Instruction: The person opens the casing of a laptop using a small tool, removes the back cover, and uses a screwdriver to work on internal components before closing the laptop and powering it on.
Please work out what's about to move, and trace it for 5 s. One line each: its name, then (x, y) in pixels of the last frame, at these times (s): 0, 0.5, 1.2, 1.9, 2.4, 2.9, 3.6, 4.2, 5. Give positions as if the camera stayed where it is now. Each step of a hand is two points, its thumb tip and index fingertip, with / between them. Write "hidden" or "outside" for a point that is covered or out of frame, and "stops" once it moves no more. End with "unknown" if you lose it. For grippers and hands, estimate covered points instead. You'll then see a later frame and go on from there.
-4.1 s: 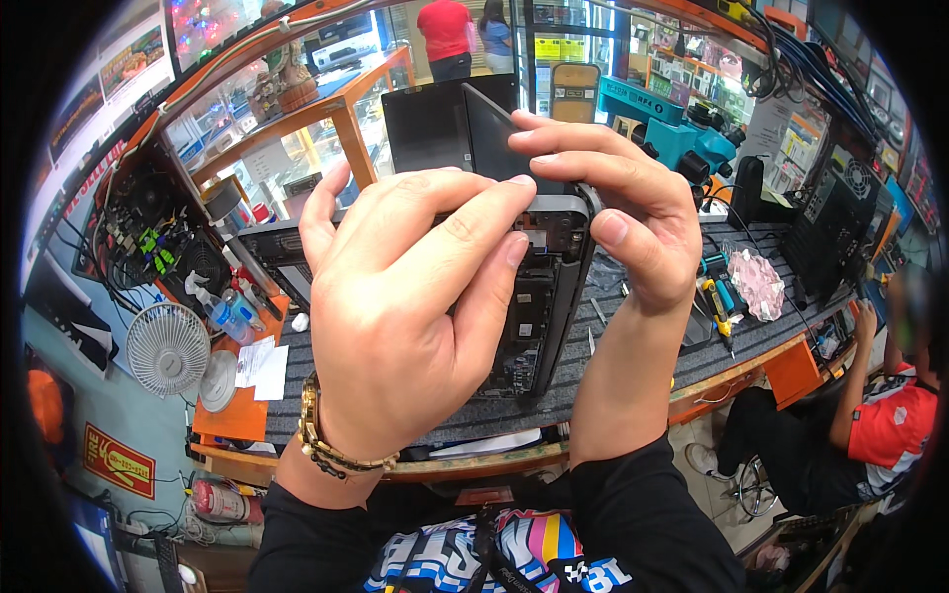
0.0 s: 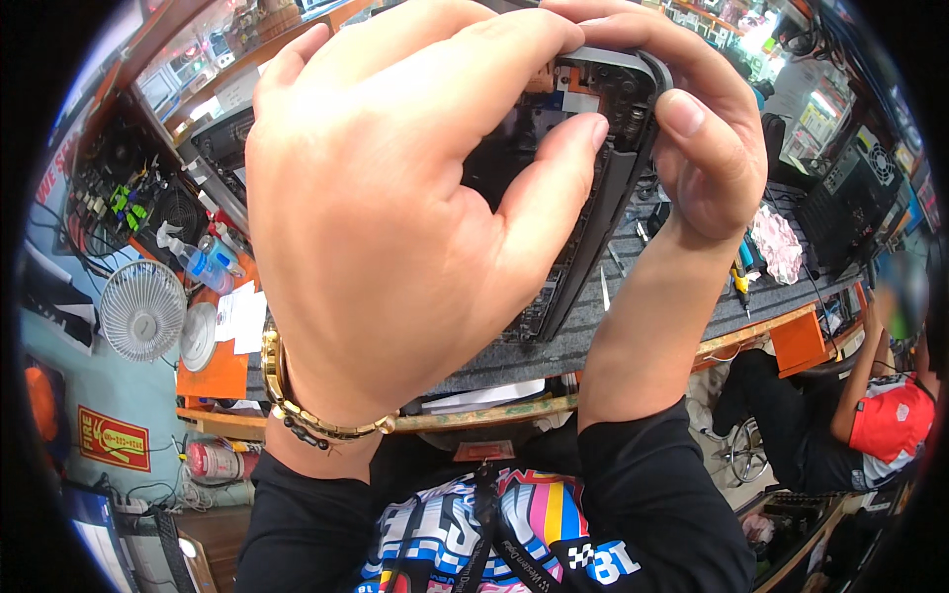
gray laptop with exposed internals: (497, 166) (483, 163) (561, 211) (559, 212) (558, 213) (555, 212) (559, 216) (505, 256) (438, 244)
yellow and black electric screwdriver: hidden hidden (707, 328) (707, 328) (707, 328) (707, 328) (707, 328) (707, 328) (663, 289)
left hand: (565, 118)/(587, 34) (546, 119)/(554, 45) (542, 110)/(535, 38) (537, 108)/(530, 37) (541, 111)/(534, 35) (539, 109)/(533, 33) (538, 119)/(535, 40) (572, 116)/(533, 54) (595, 95)/(565, 52)
right hand: (695, 135)/(597, 23) (668, 117)/(579, 35) (626, 107)/(591, 41) stops

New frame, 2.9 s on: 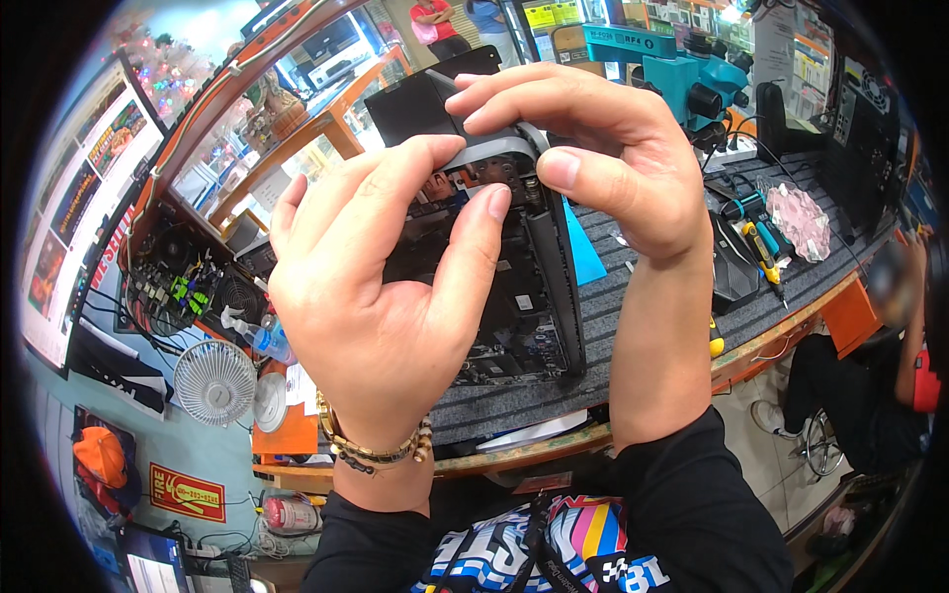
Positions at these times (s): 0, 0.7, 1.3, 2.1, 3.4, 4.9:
gray laptop with exposed internals: (501, 279) (501, 283) (466, 322) (442, 312) (459, 307) (480, 304)
yellow and black electric screwdriver: (713, 332) (713, 332) (713, 332) (694, 295) (718, 253) (770, 369)
left hand: (472, 197)/(441, 140) (470, 207)/(441, 148) (486, 202)/(444, 161) (521, 164)/(497, 125) (531, 155)/(504, 112) (533, 165)/(513, 121)

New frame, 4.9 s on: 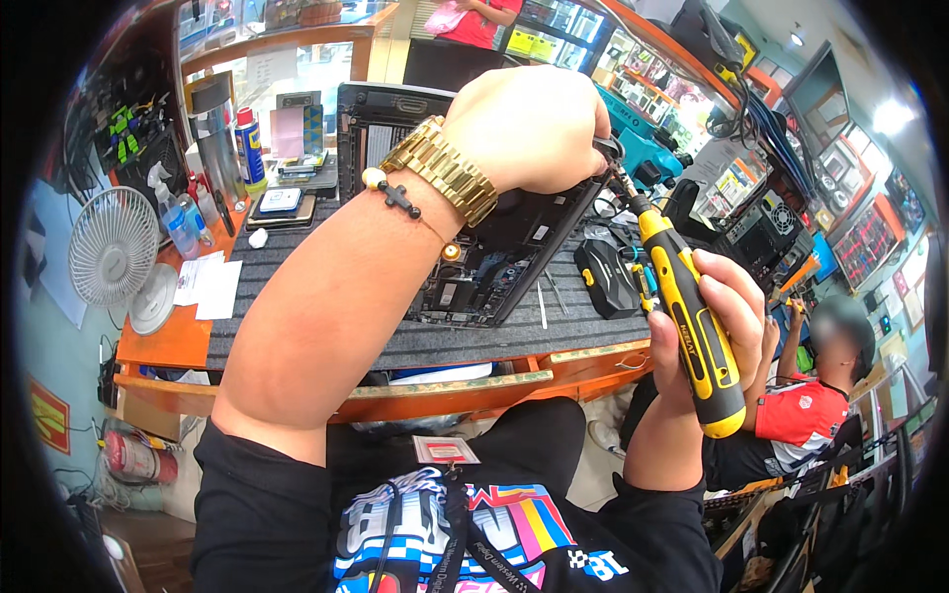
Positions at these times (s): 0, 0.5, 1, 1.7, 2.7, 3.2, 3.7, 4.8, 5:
yellow and black electric screwdriver: (685, 308) (691, 312) (701, 308) stops
right hand: (641, 309)/(705, 280) (631, 304)/(695, 275) (640, 305)/(706, 271) (640, 301)/(711, 263) (644, 306)/(713, 258) (647, 306)/(713, 261) (644, 301)/(706, 263) stops

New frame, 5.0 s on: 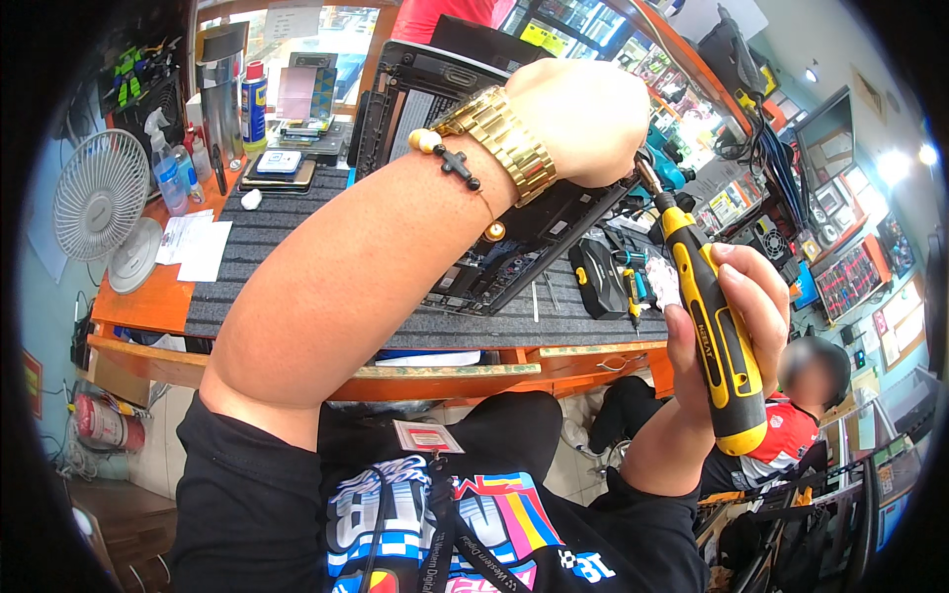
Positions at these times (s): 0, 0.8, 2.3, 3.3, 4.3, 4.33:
yellow and black electric screwdriver: (709, 316) (708, 316) (712, 317) (725, 323) (571, 307) (570, 309)
left hand: (615, 155)/(616, 131) (613, 152)/(616, 130) (617, 160)/(615, 130) (624, 167)/(620, 136) (627, 179)/(617, 143) (626, 178)/(617, 143)
right hand: (659, 300)/(728, 273) (657, 301)/(724, 275) (667, 308)/(731, 275) (723, 322)/(744, 297) (552, 332)/(577, 304) (550, 333)/(576, 305)

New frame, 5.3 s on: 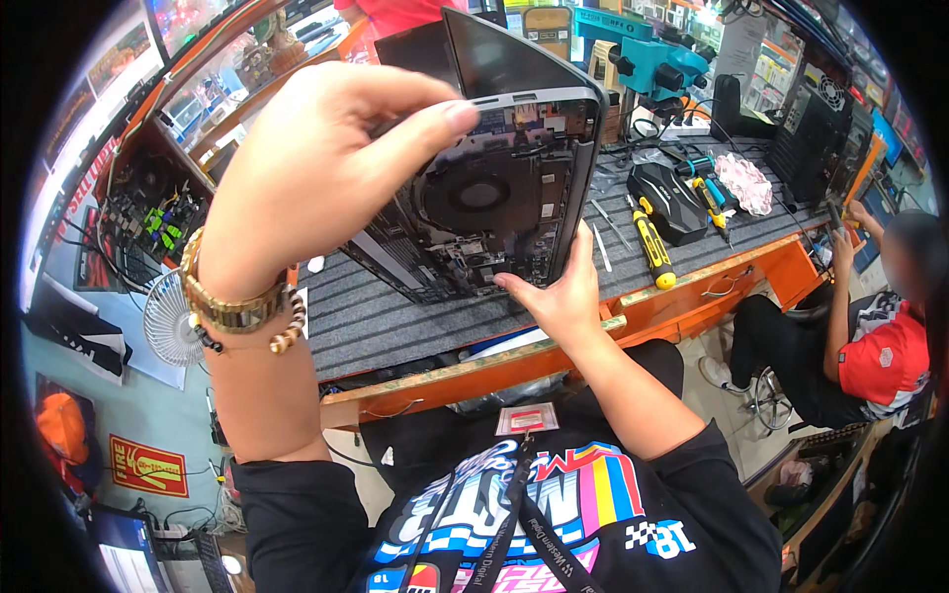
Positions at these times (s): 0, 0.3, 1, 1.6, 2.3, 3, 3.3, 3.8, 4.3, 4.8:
gray laptop with exposed internals: (460, 205) (456, 213) (467, 237) (464, 236) stops
left hand: (462, 119)/(441, 112) (327, 104)/(351, 123) (390, 69)/(434, 71) (399, 81)/(450, 100) (393, 81)/(436, 110) (386, 84)/(439, 96) (379, 96)/(414, 95) (365, 94)/(404, 94) (371, 106)/(399, 100) (376, 96)/(431, 104)

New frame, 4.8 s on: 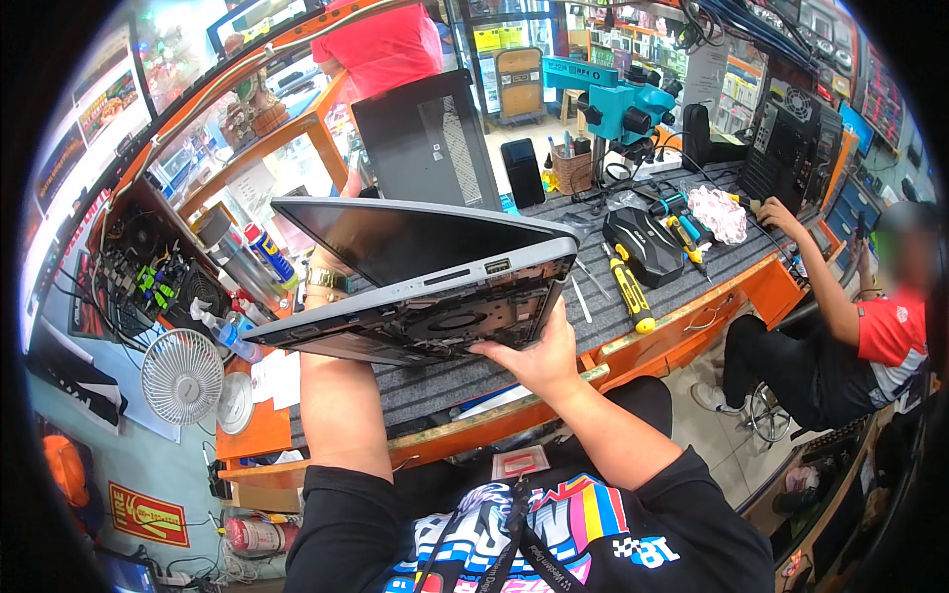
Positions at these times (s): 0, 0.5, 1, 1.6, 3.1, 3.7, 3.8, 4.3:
gray laptop with exposed internals: (439, 307) (437, 307) (439, 300) (428, 298) (404, 282) stops
left hand: (353, 165)/(405, 171) (346, 190)/(380, 204) (359, 199)/(372, 214) (306, 244)/(346, 247) (295, 258)/(317, 233) (291, 262)/(314, 239) (292, 263)/(313, 238) (291, 263)/(314, 271)
right hand: (477, 346)/(523, 285) (478, 345)/(522, 285) (478, 342)/(520, 284) (476, 341)/(514, 286) (478, 234)/(477, 192) (477, 233)/(477, 196) stops

